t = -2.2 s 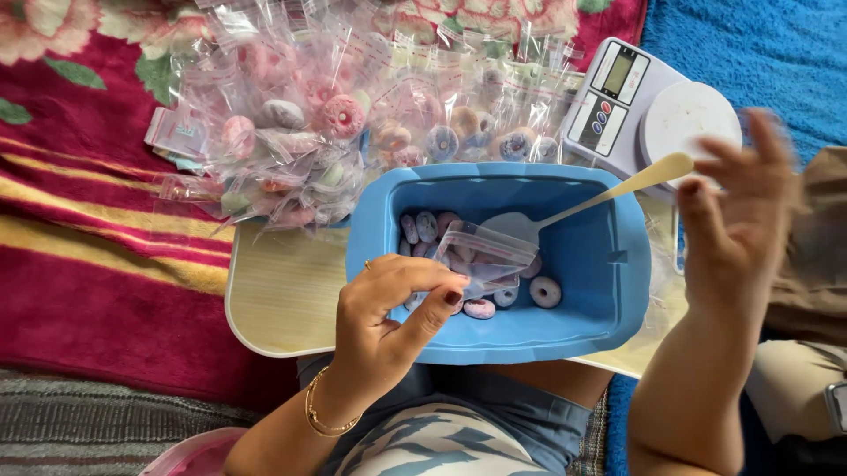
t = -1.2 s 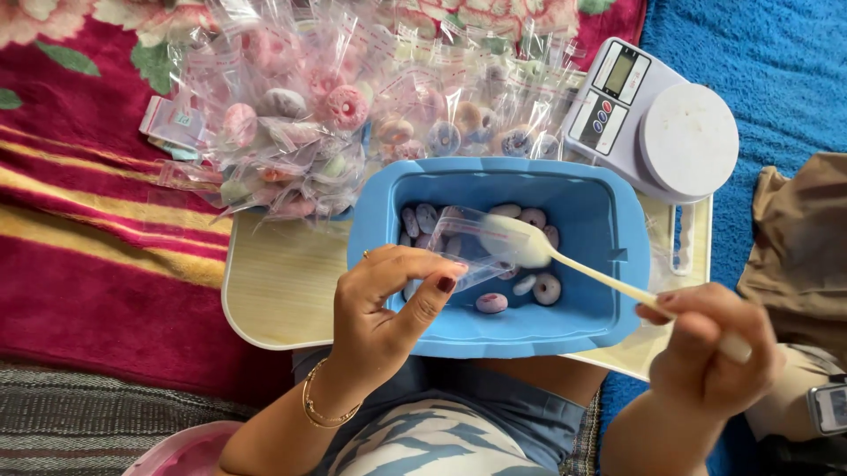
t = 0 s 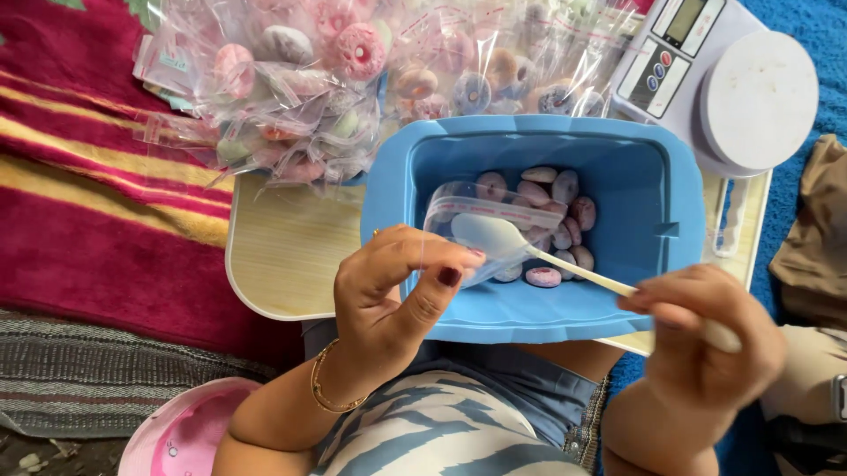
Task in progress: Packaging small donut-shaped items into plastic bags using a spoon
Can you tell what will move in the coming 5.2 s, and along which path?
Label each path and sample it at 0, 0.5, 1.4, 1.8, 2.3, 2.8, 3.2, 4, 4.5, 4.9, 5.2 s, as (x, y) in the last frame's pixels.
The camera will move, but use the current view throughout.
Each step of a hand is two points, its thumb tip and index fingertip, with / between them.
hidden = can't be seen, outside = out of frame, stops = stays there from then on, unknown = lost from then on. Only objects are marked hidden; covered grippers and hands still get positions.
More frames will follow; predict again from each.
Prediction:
cream long-handled plastic spoon: (582, 272) (549, 266) (743, 293) (697, 325) (670, 328) (707, 283) (663, 240) (668, 246) (648, 267) stops
small clear zip bag: (483, 231) (493, 225) (538, 270) (527, 308) (518, 284) (516, 239) (522, 259) (493, 282) (510, 263) (539, 291) (536, 292)
peach mini donut: hidden hidden (602, 235) (512, 248) (505, 252) (485, 261) (494, 291) (463, 293) (484, 270) (504, 295) (497, 286)
blue plastic tub: (531, 227) (531, 227) (531, 227) (531, 227) (531, 227) (531, 227) (545, 233) (541, 238) (537, 249) stops
left hand: (462, 273)/(473, 267) (462, 269)/(472, 261) (504, 301)/(501, 286) (517, 325)/(499, 291) (522, 328)/(507, 271) (508, 307)/(490, 270) (516, 297)/(506, 277) (503, 301)/(494, 258) (508, 324)/(497, 265) (510, 346)/(515, 296) (512, 341)/(510, 281)
right hand: (669, 305)/(657, 293) (616, 260)/(597, 271) outside outside outside/(830, 436) (826, 340)/(797, 348) (743, 260)/(704, 239) (670, 233)/(665, 221) outside (526, 341)/(569, 261) (535, 307)/(544, 282)

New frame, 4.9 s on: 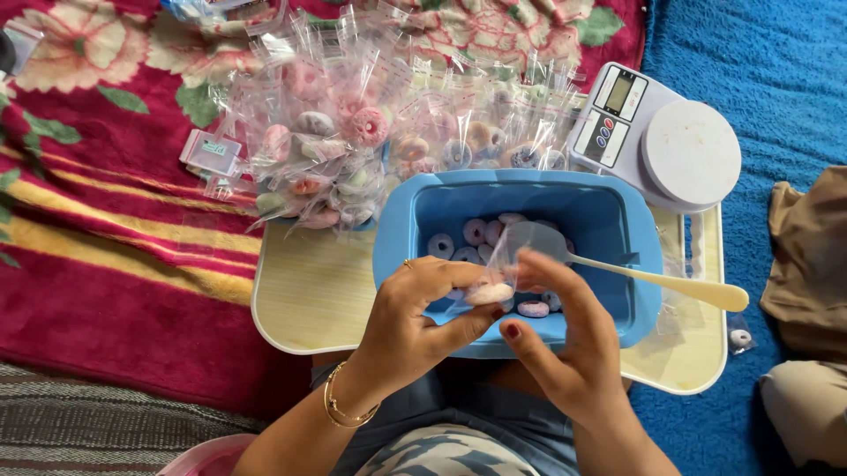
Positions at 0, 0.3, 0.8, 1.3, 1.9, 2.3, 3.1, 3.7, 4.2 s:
small clear zip bag: (506, 268) (504, 271) (518, 285) (564, 288) (460, 130) (460, 130) hidden hidden hidden
peach mini donut: (488, 294) (483, 290) (508, 304) (553, 292) (499, 214) (471, 173) hidden hidden hidden
small clear zip bag: hidden hidden hidden hidden hidden hidden (664, 260) (781, 335) (505, 265)
left hand: (493, 325)/(492, 282) (493, 318)/(488, 271) (489, 302)/(489, 293) (446, 332)/(442, 309) (363, 294)/(363, 276) (360, 289)/(359, 275) (385, 302)/(382, 296) (465, 320)/(467, 302) (507, 304)/(507, 279)
right hand: (508, 327)/(533, 257) (514, 302)/(518, 280) (543, 328)/(562, 284) (610, 294)/(614, 267) (495, 106)/(492, 94) (642, 79)/(645, 25) (650, 283)/(668, 272) (770, 339)/(788, 337) (533, 306)/(546, 296)

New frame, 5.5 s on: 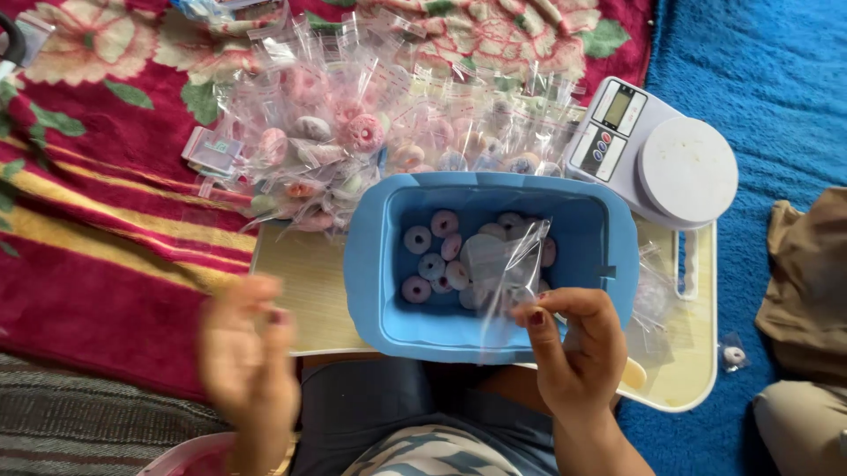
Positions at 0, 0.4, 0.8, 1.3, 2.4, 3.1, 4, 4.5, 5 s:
cream long-handled plastic spoon: (519, 283) (519, 283) (519, 283) (519, 283) (556, 296) (567, 247) (537, 288) (531, 301) (565, 301)
small clear zip bag: (512, 280) (497, 290) (499, 291) (532, 326) (473, 276) (459, 273) (462, 258) stops
left hand: (290, 317)/(249, 284) (480, 329)/(483, 327) (465, 320)/(462, 305) (495, 313)/(488, 300) (444, 309)/(437, 300) (435, 302)/(425, 296) (433, 293)/(427, 286) stops
right hand: (534, 316)/(546, 305) (514, 339)/(541, 318) (494, 366)/(503, 347) (546, 395)/(619, 332) (607, 333)/(620, 315) (596, 322)/(607, 313) (575, 310)/(576, 307) (596, 302)/(580, 301) (665, 284)/(639, 289)

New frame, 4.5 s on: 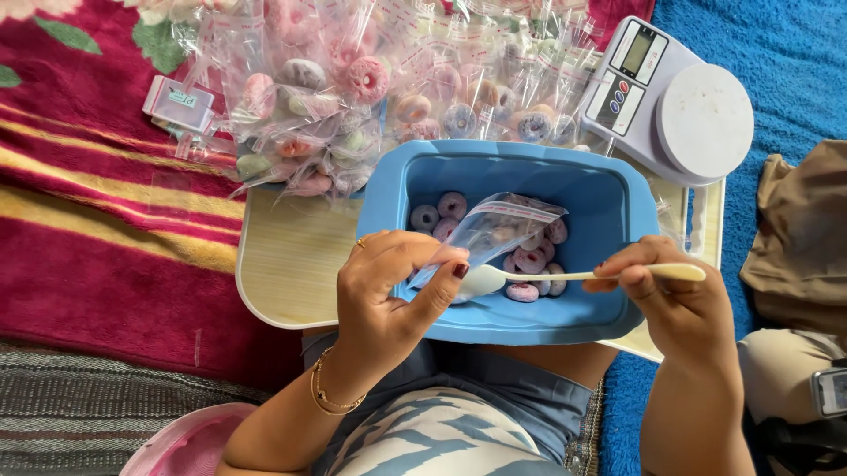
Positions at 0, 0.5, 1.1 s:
cream long-handled plastic spoon: (569, 276) (602, 275) (709, 261)
small clear zip bag: (496, 231) (491, 235) (508, 248)
pale lavender mini donut: hidden (478, 299) (552, 214)
left hand: (464, 272)/(459, 261) (465, 274)/(459, 261) (492, 279)/(477, 265)
right hand: (628, 274)/(607, 272) (702, 255)/(672, 259) outside/(840, 306)

